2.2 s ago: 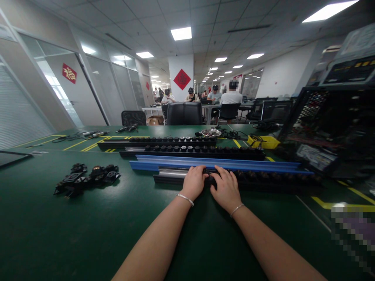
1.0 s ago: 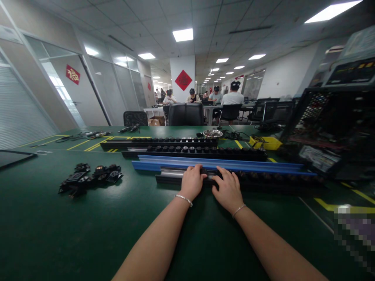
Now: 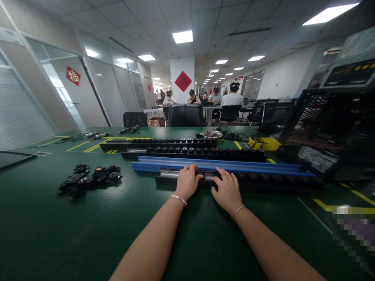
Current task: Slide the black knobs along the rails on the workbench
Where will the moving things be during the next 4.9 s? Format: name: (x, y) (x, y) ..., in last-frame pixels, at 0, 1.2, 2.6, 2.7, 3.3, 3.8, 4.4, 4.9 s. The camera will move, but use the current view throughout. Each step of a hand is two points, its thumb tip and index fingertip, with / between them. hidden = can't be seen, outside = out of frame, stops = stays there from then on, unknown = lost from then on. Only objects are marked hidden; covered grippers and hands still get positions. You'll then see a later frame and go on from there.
black knob: (197, 171) (194, 171) (191, 171) (191, 171) (190, 171) (189, 171) stops
left hand: (200, 175)/(197, 169) (195, 175)/(194, 169) (192, 174)/(191, 168) (192, 174)/(191, 168) (191, 174)/(190, 169) (190, 173)/(189, 169) (189, 174)/(189, 170) (186, 173)/(186, 169)

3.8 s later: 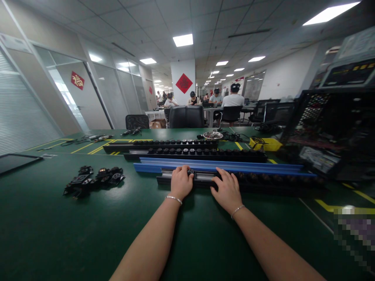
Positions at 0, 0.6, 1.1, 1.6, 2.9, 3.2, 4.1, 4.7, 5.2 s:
black knob: (190, 172) (190, 172) (187, 172) (184, 171) (178, 170) (178, 171) (177, 171) (175, 171) (172, 171)
left hand: (191, 175)/(190, 170) (190, 175)/(190, 171) (187, 174)/(187, 170) (184, 174)/(183, 169) (178, 173)/(177, 169) (177, 173)/(177, 168) (179, 173)/(175, 169) (177, 172)/(172, 172) (174, 172)/(170, 172)

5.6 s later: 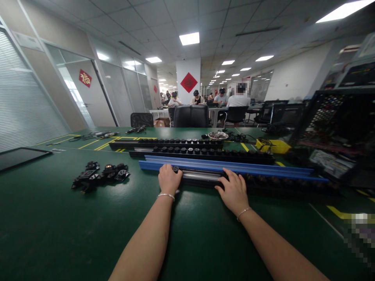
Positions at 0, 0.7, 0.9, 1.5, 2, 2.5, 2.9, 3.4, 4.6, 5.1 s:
black knob: (176, 169) (174, 169) (173, 170) (170, 170) (168, 169) (162, 168) (151, 169) (127, 174) stops
left hand: (177, 170)/(174, 170) (175, 170)/(171, 169) (175, 170)/(171, 169) (172, 170)/(168, 168) (170, 169)/(166, 167) (165, 169)/(162, 167) (154, 167)/(150, 166) (130, 174)/(124, 173) (206, 181)/(202, 171) (204, 184)/(200, 174)

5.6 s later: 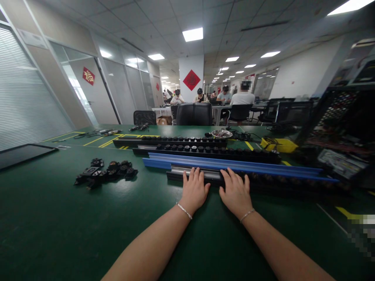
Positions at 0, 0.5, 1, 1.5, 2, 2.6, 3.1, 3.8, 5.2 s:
black knob: hidden hidden (222, 174) (221, 174) (220, 174) (216, 172) (212, 172) (209, 172) (204, 171)
left hand: (210, 183)/(204, 172) (208, 183)/(204, 173) (208, 183)/(204, 173) (208, 183)/(204, 173) (207, 184)/(204, 173) (209, 185)/(209, 171) (211, 189)/(217, 175) (211, 189)/(215, 174) (213, 186)/(210, 171)

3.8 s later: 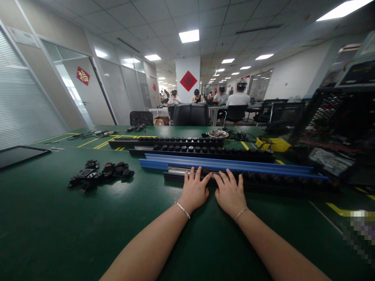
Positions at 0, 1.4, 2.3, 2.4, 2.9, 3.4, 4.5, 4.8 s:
black knob: (206, 172) (201, 171) (196, 171) (196, 171) (193, 170) (189, 169) (182, 169) (181, 169)
left hand: (208, 189)/(211, 174) (209, 186)/(206, 171) (205, 185)/(202, 171) (205, 185)/(202, 170) (202, 181)/(197, 169) (199, 179)/(193, 168) (190, 174)/(187, 168) (188, 174)/(186, 168)

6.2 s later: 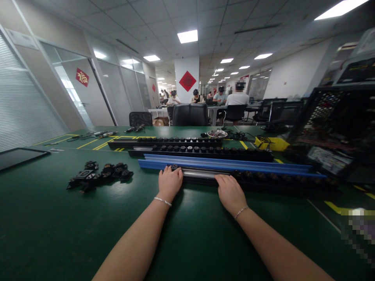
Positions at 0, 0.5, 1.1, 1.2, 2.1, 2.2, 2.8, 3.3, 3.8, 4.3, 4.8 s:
black knob: (175, 168) (173, 168) (171, 168) (171, 168) (168, 167) (168, 167) (165, 166) (159, 167) (144, 171) (136, 172) (135, 174)
left hand: (180, 171)/(180, 169) (178, 171)/(178, 169) (177, 169)/(176, 172) (176, 170)/(176, 172) (174, 169)/(174, 174) (173, 169)/(174, 174) (170, 168)/(169, 172) (163, 167)/(163, 171) (149, 171)/(150, 175) (147, 173)/(143, 172) (174, 168)/(174, 161)
right hand: (221, 184)/(214, 178) (221, 183)/(214, 178) (221, 184)/(214, 178) (221, 183)/(214, 178) (221, 184)/(214, 177) (221, 184)/(214, 178) (222, 184)/(214, 178) (222, 183)/(214, 178) (222, 183)/(214, 178) (221, 184)/(215, 177) (224, 182)/(222, 171)

